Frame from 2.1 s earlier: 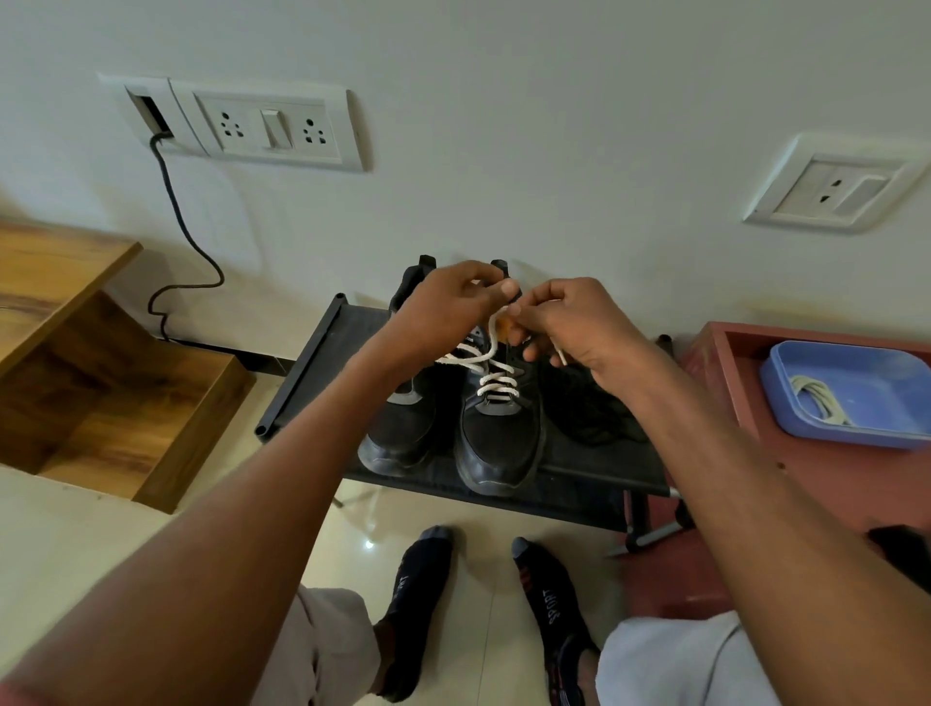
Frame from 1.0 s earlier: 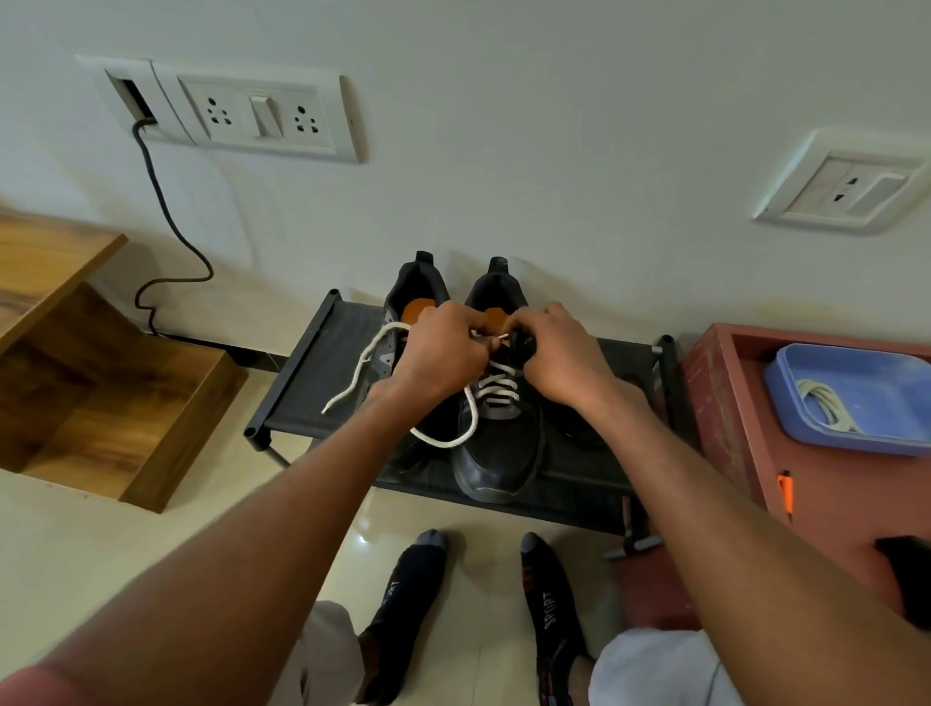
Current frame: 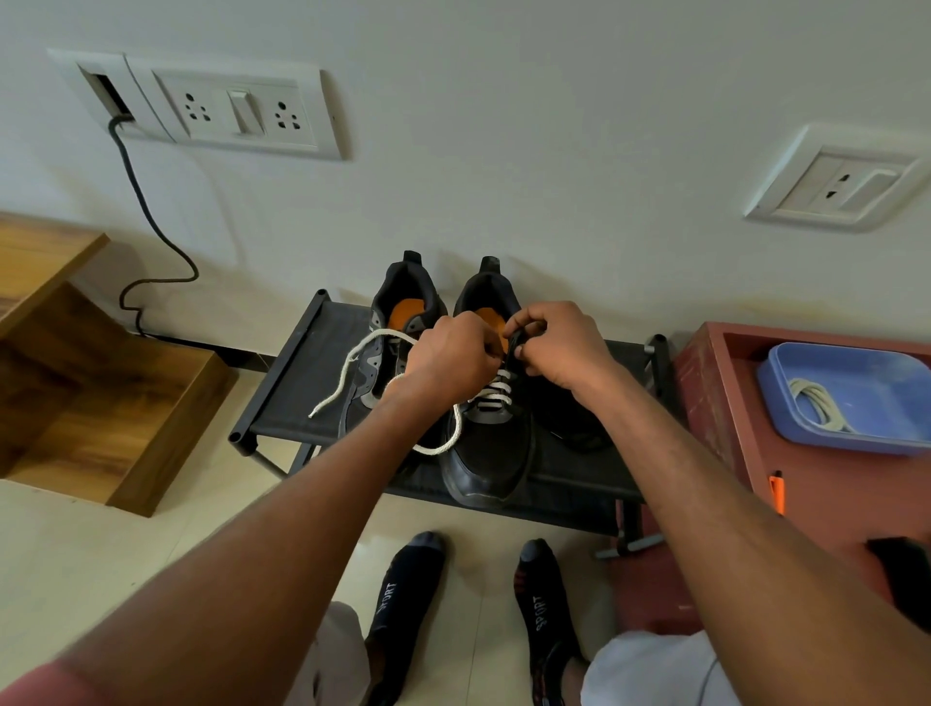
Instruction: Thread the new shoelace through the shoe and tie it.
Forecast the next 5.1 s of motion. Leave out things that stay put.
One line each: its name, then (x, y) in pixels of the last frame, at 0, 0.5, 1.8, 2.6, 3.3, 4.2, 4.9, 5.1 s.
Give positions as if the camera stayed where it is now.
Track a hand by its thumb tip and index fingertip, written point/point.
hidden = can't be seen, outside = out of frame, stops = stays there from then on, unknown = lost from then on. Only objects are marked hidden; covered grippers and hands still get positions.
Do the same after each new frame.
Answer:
white shoelace: (487, 393) (487, 387) (491, 384) (498, 381) (494, 381) (498, 371) (493, 379) (493, 379)
left hand: (486, 356)/(501, 366) (483, 353)/(499, 335) (486, 343)/(479, 353) (488, 345)/(478, 361) (486, 349)/(473, 355) (443, 308)/(454, 317) (461, 313)/(468, 319) (444, 310)/(462, 308)
right hand: (530, 352)/(504, 336) (507, 367)/(517, 362) (509, 357)/(517, 361) (562, 302)/(556, 311) (504, 348)/(523, 333) (573, 339)/(567, 324) (476, 321)/(475, 320) (484, 324)/(475, 320)

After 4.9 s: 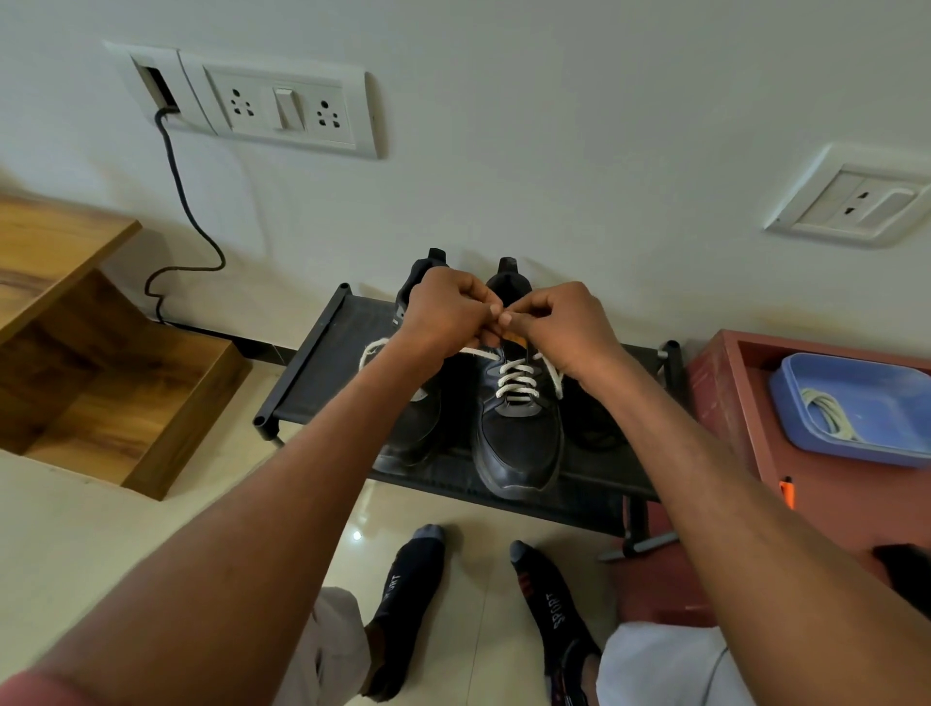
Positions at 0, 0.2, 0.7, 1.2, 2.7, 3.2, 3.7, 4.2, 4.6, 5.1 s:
white shoelace: (515, 374) (515, 374) (516, 377) (511, 380) (515, 381) (499, 355) (498, 362) (486, 347) (497, 360) (454, 369)
black sneaker with orange insole: (518, 397) (518, 397) (518, 396) (515, 396) (516, 396) (495, 390) (503, 393) stops
left hand: (487, 309)/(493, 315) (471, 306)/(488, 305) (469, 328)/(498, 322) (468, 339)/(496, 321) (496, 346)/(482, 347) (470, 287)/(469, 295) (493, 330)/(464, 338) (469, 265)/(452, 275) (485, 319)/(467, 327) (458, 313)/(460, 316)
right hand: (501, 318)/(500, 317) (508, 321)/(499, 317) (525, 340)/(518, 337) (515, 347)/(506, 340) (511, 356)/(496, 345) (476, 381)/(507, 322) (474, 400)/(511, 327) (477, 400)/(513, 329) (476, 400)/(513, 329) (457, 360)/(477, 387)

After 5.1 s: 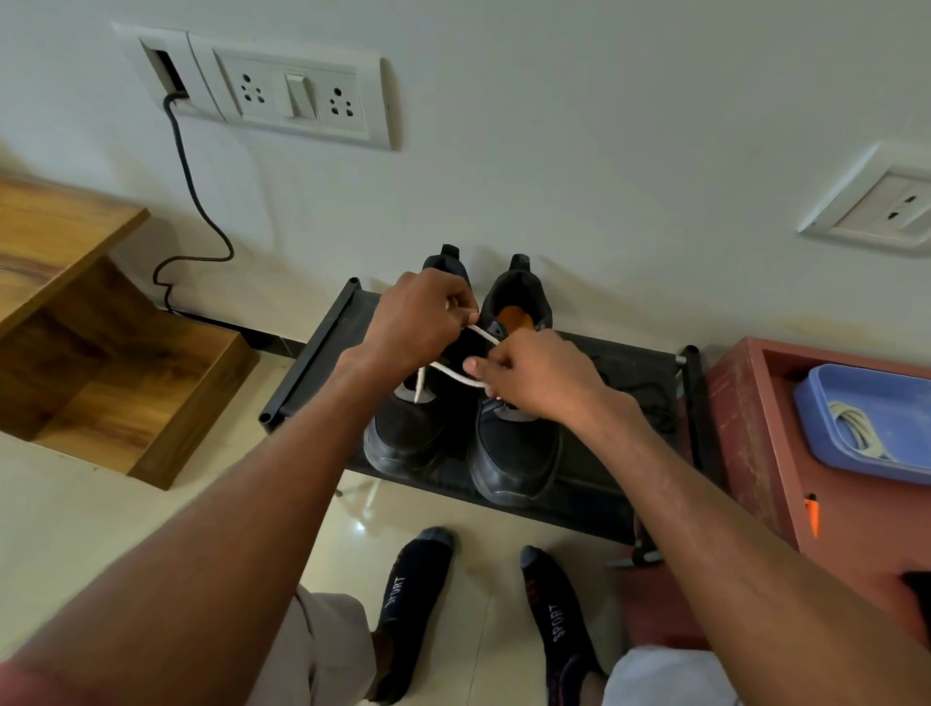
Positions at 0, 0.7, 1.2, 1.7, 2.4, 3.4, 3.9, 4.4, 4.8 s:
white shoelace: (465, 371) (523, 375) (520, 373) (513, 370) (513, 372) (508, 378) (515, 383) stops
left hand: (471, 313)/(473, 316) (520, 248)/(536, 255) (532, 317)/(527, 286) (533, 314)/(523, 312) (519, 317)/(520, 319) (498, 325)/(510, 322) (522, 338)/(529, 344) (521, 336)/(527, 348) (518, 339)/(525, 353)
right hand: (469, 362)/(489, 391) (536, 273)/(521, 274) (550, 309)/(547, 301) (548, 310)/(543, 308) (555, 333)/(528, 318) (532, 336)/(518, 325) (555, 339)/(539, 333) stops

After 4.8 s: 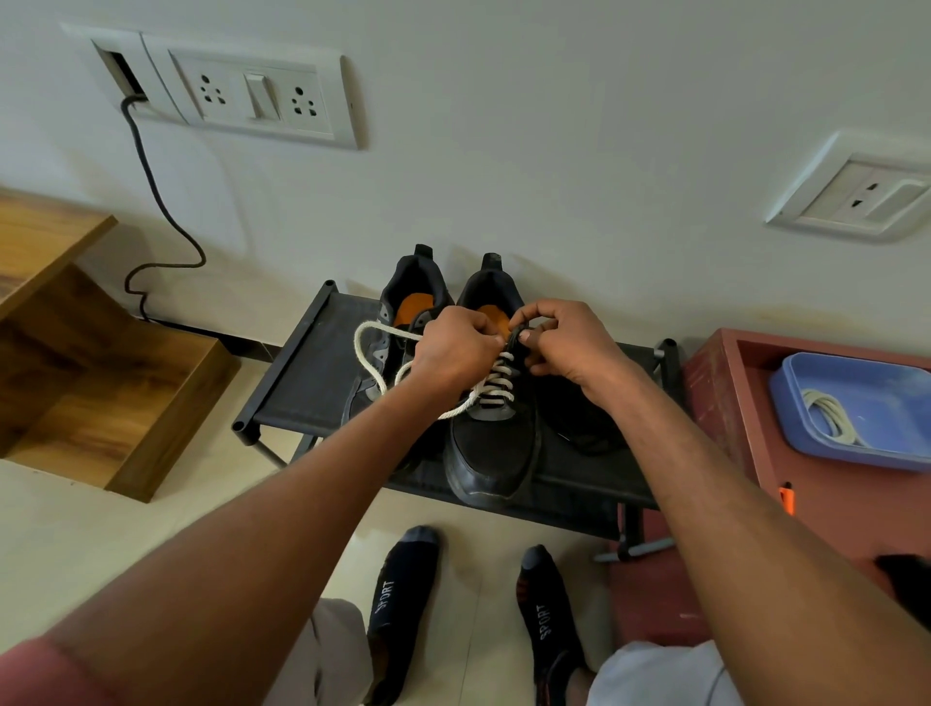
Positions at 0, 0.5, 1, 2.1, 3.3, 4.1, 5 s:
left hand: (493, 338)/(500, 351) (489, 343)/(503, 346) (492, 341)/(503, 350) (495, 341)/(506, 347) (497, 346)/(506, 350) (490, 338)/(489, 353) (506, 342)/(515, 310)
right hand: (525, 334)/(510, 327) (527, 336)/(511, 326) (524, 334)/(510, 327) (522, 333)/(509, 327) (525, 335)/(511, 327) (526, 360)/(523, 346) (523, 340)/(522, 340)

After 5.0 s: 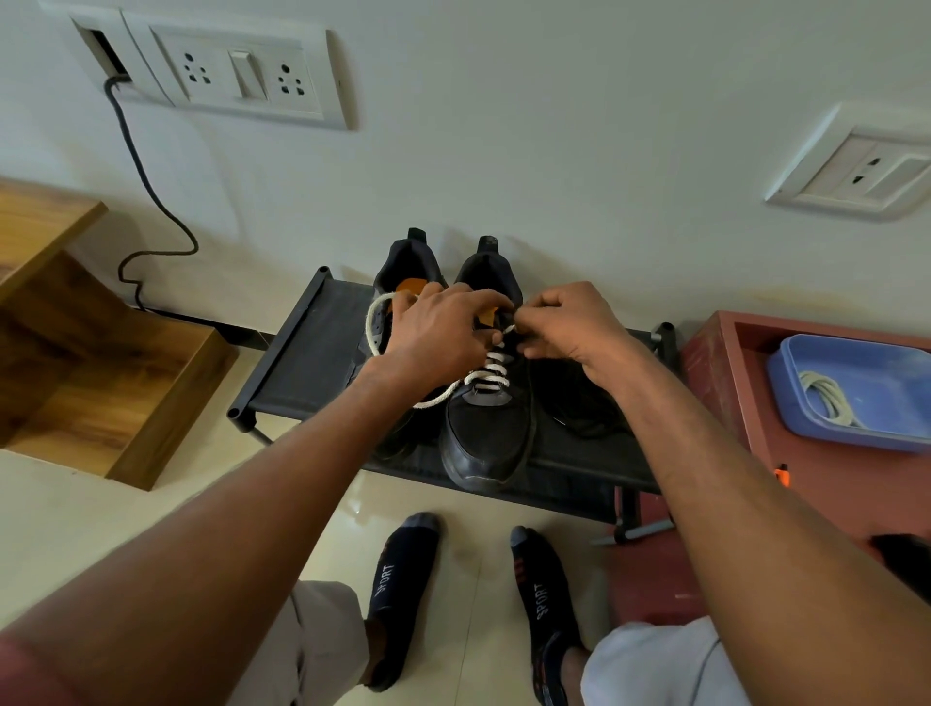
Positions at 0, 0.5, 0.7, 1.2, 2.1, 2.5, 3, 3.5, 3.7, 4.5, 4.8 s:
white shoelace: (489, 370) (490, 367) (491, 352) (493, 346) (487, 358) (488, 350) (487, 344) (488, 346) (485, 350) (483, 356) (486, 359)
left hand: (500, 326)/(509, 293) (508, 341)/(508, 294) (512, 348)/(507, 298) (511, 350)/(506, 300) (474, 319)/(472, 323) (462, 266)/(462, 273) (445, 283)/(459, 291) (462, 275)/(468, 279) (460, 282)/(466, 283) (448, 311)/(471, 297) (451, 317)/(472, 296)
right hand: (518, 324)/(517, 324) (511, 341)/(511, 336) (580, 266)/(566, 262) (587, 253)/(570, 253) (511, 321)/(507, 323) (512, 296)/(501, 287) (576, 307)/(566, 310) (504, 288)/(497, 281) (478, 293)/(474, 283) (486, 311)/(481, 305) (485, 310)/(478, 302)

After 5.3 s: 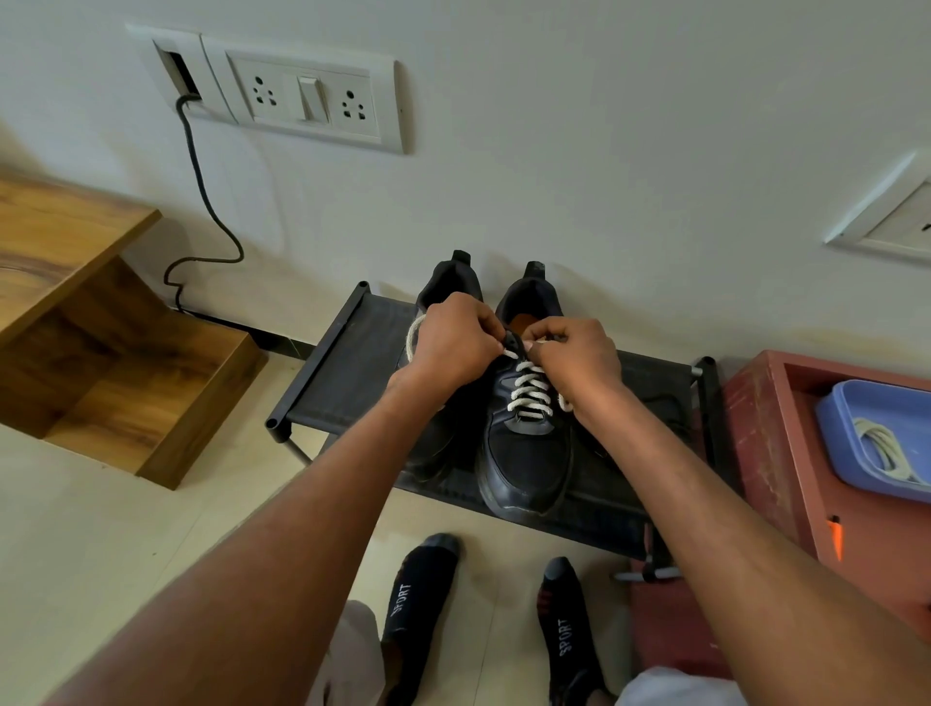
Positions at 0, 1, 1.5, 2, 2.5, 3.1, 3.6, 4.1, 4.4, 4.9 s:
white shoelace: (528, 387) (524, 370) (519, 360) (522, 365) (498, 346) (473, 347) (527, 385) (531, 363) (527, 387) (525, 384)
left hand: (489, 345)/(504, 341) (496, 315)/(487, 329) (480, 240)/(476, 259) (501, 309)/(494, 322) (482, 260)/(473, 271) (442, 270)/(449, 249) (517, 260)/(516, 261) (483, 321)/(478, 344) (550, 317)/(549, 319) (522, 325)/(533, 327)
right hand: (526, 341)/(519, 340) (499, 389)/(531, 333) (501, 391)/(536, 338) (498, 392)/(531, 341) (491, 368)/(522, 331) (484, 352)/(503, 368) (563, 314)/(565, 321) (629, 314)/(608, 301) (566, 312)/(560, 311) (558, 344)/(535, 329)

